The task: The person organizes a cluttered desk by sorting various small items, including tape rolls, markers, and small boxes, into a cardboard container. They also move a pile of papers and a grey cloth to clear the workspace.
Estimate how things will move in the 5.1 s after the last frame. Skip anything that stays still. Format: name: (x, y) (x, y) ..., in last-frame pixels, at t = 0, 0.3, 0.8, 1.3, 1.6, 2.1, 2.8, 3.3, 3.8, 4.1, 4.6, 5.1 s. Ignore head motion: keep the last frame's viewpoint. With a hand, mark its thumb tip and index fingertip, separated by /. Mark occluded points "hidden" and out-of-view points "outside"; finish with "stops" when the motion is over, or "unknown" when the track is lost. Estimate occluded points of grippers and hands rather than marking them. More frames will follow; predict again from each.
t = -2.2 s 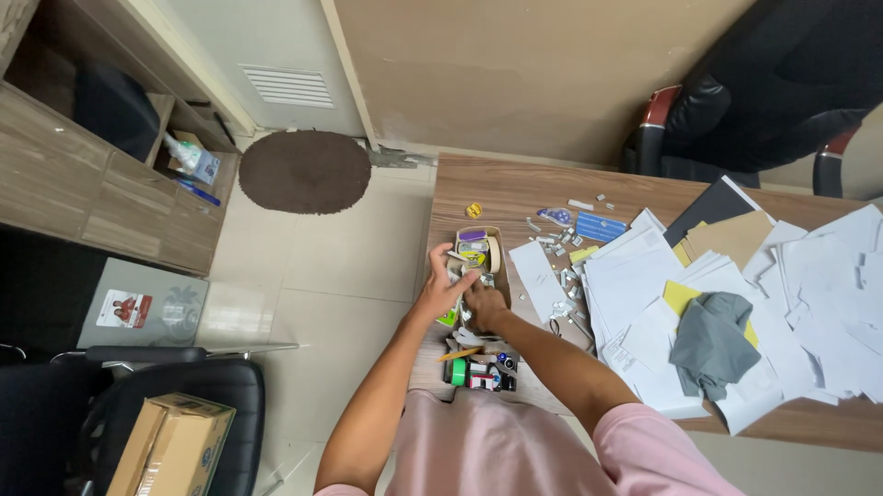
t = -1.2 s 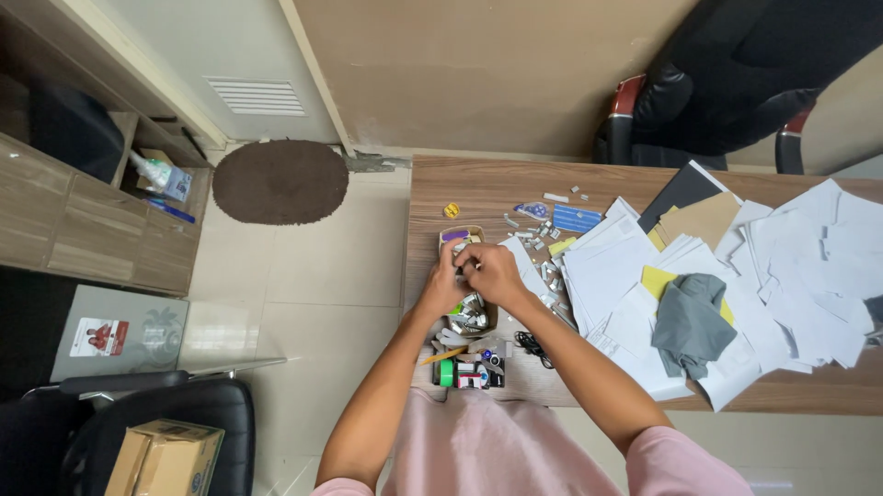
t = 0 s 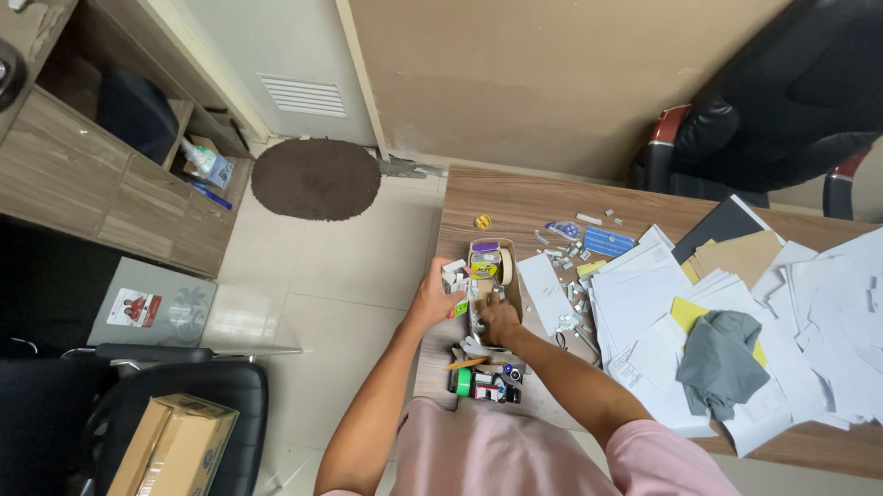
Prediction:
small green and red staple box: (457, 287) (460, 294) (462, 279) (478, 283) (478, 292) (454, 282) (482, 287) (457, 283) (448, 282) (458, 280) (481, 290) (477, 288)
left hand: (459, 291)/(449, 260) (464, 275)/(455, 262) (459, 289)/(468, 263) (479, 293)/(486, 262) (481, 291)/(485, 256) (450, 281)/(450, 247) (478, 292)/(485, 254) (454, 286)/(456, 244) (447, 290)/(449, 249) (453, 286)/(456, 245) (481, 284)/(489, 248) (474, 284)/(485, 244)
right hand: (485, 340)/(481, 301) (482, 341)/(481, 306) (484, 322)/(485, 308) (489, 285)/(487, 277) (487, 288)/(480, 275) (478, 340)/(482, 315) (497, 297)/(494, 284) (486, 308)/(484, 301) (479, 304)/(484, 300) (496, 283)/(494, 274) (498, 271)/(497, 263) (494, 282)/(490, 271)

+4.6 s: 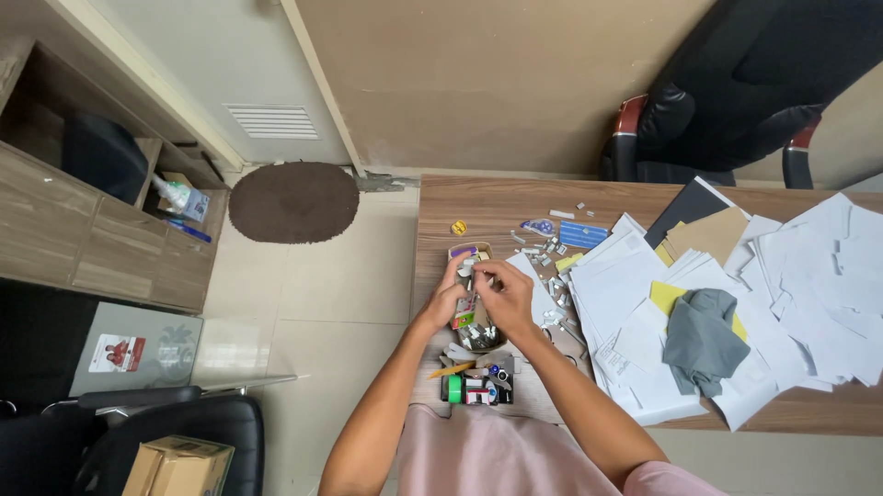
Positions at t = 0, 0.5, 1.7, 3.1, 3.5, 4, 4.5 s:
small green and red staple box: (465, 295) (461, 293) (432, 294) (440, 296) (449, 291) (464, 299) (469, 294)
silver staple strip: hidden hidden hidden hidden (484, 293) (486, 270) (478, 274)
left hand: (464, 288)/(469, 253) (457, 290)/(464, 249) (428, 292)/(434, 256) (437, 300)/(444, 261) (448, 290)/(453, 258) (466, 295)/(472, 256) (470, 293)/(477, 253)
right hand: (477, 274)/(476, 266) (475, 285)/(470, 275) (480, 337)/(470, 314) (474, 331)/(477, 320) (488, 310)/(490, 307) (482, 279)/(487, 271) (477, 292)/(475, 278)

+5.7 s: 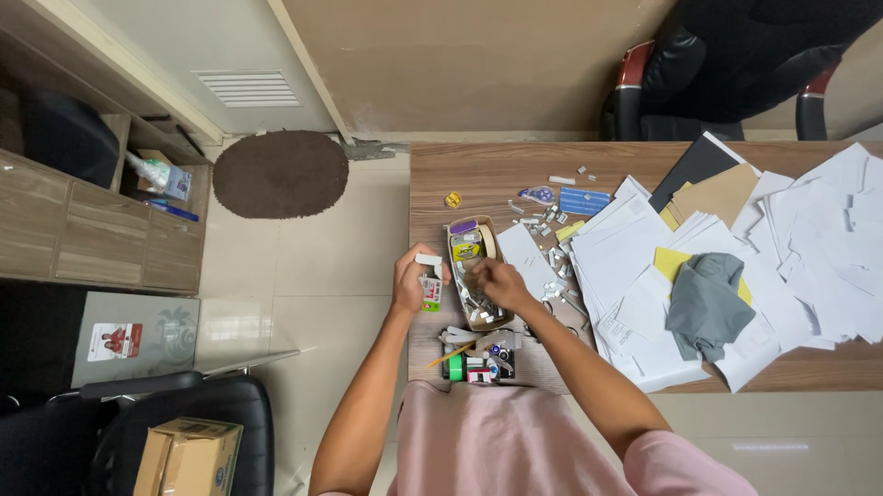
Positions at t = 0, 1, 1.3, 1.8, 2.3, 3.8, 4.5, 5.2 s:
small green and red staple box: (430, 285) (438, 276) (449, 278) (461, 284) (463, 287) (441, 280) (436, 287) (453, 277)
left hand: (423, 260)/(435, 263) (431, 249)/(451, 250) (445, 258)/(462, 242) (459, 265)/(473, 241) (461, 266)/(476, 242) (428, 267)/(439, 236) (432, 271)/(451, 248) (445, 270)/(463, 239)
right hand: (480, 280)/(476, 273) (485, 296)/(478, 292) (476, 263)/(471, 260) (473, 266)/(467, 251) (473, 266)/(457, 246) (490, 288)/(480, 274) (485, 311)/(483, 301) (490, 290)/(492, 282)

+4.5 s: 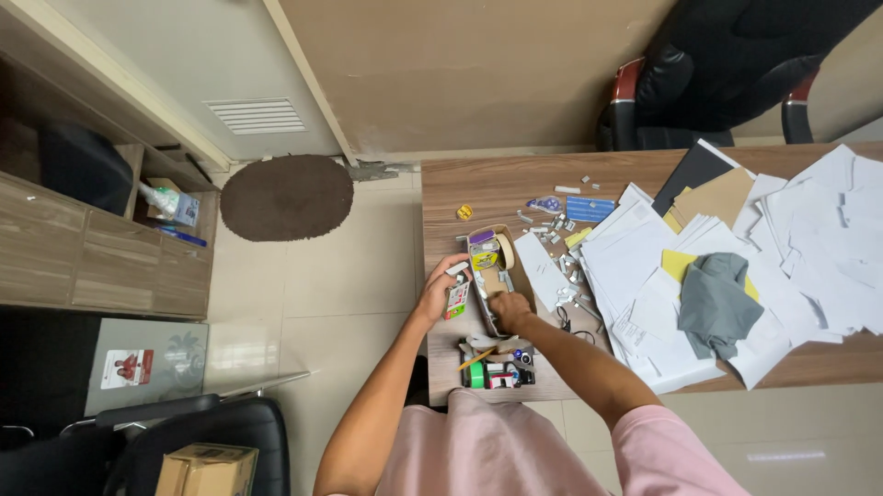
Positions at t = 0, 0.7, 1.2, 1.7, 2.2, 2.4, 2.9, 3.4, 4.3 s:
small green and red staple box: (457, 295) (474, 285) (487, 293) (497, 271) (492, 270) (491, 271) (492, 273) (492, 274) (479, 277)
left hand: (453, 279)/(469, 256) (466, 278)/(481, 247) (487, 282)/(503, 251) (493, 260)/(512, 237) (487, 257)/(503, 235) (485, 256)/(501, 236) (495, 265)/(509, 243) (490, 265)/(508, 246) (479, 246)/(493, 240)
right hand: (500, 319)/(498, 310) (509, 296)/(510, 288) (502, 283)/(496, 269) (524, 260)/(521, 251) (494, 317)/(484, 302) (493, 327)/(489, 308) (497, 316)/(493, 303) (485, 323)/(482, 311) (483, 274)/(486, 257)

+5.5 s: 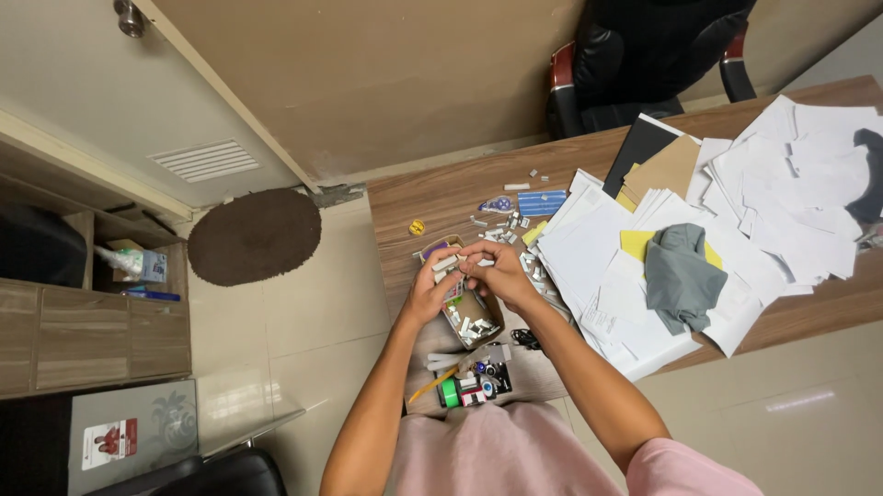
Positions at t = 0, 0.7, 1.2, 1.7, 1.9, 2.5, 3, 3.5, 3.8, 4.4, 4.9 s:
small green and red staple box: (451, 280) (430, 284) (430, 292) (430, 292) (429, 295) (433, 286) (443, 289) (442, 287) (443, 282) (458, 291) (462, 296)
left hand: (458, 273)/(459, 252) (429, 262)/(434, 249) (425, 276)/(431, 253) (420, 278)/(432, 254) (421, 278)/(433, 255) (422, 288)/(438, 255) (431, 287)/(448, 255) (429, 284)/(445, 253) (433, 281)/(447, 250) (457, 286)/(468, 249) (461, 290)/(471, 250)
right hand: (463, 265)/(459, 255) (468, 269)/(463, 262) (472, 326)/(469, 320) (470, 333)/(471, 322) (471, 333)/(474, 325) (470, 335)/(470, 328) (471, 334)/(449, 306) (470, 325)/(467, 317) (481, 302)/(474, 298) (474, 280)/(469, 276) (467, 271)/(464, 265)

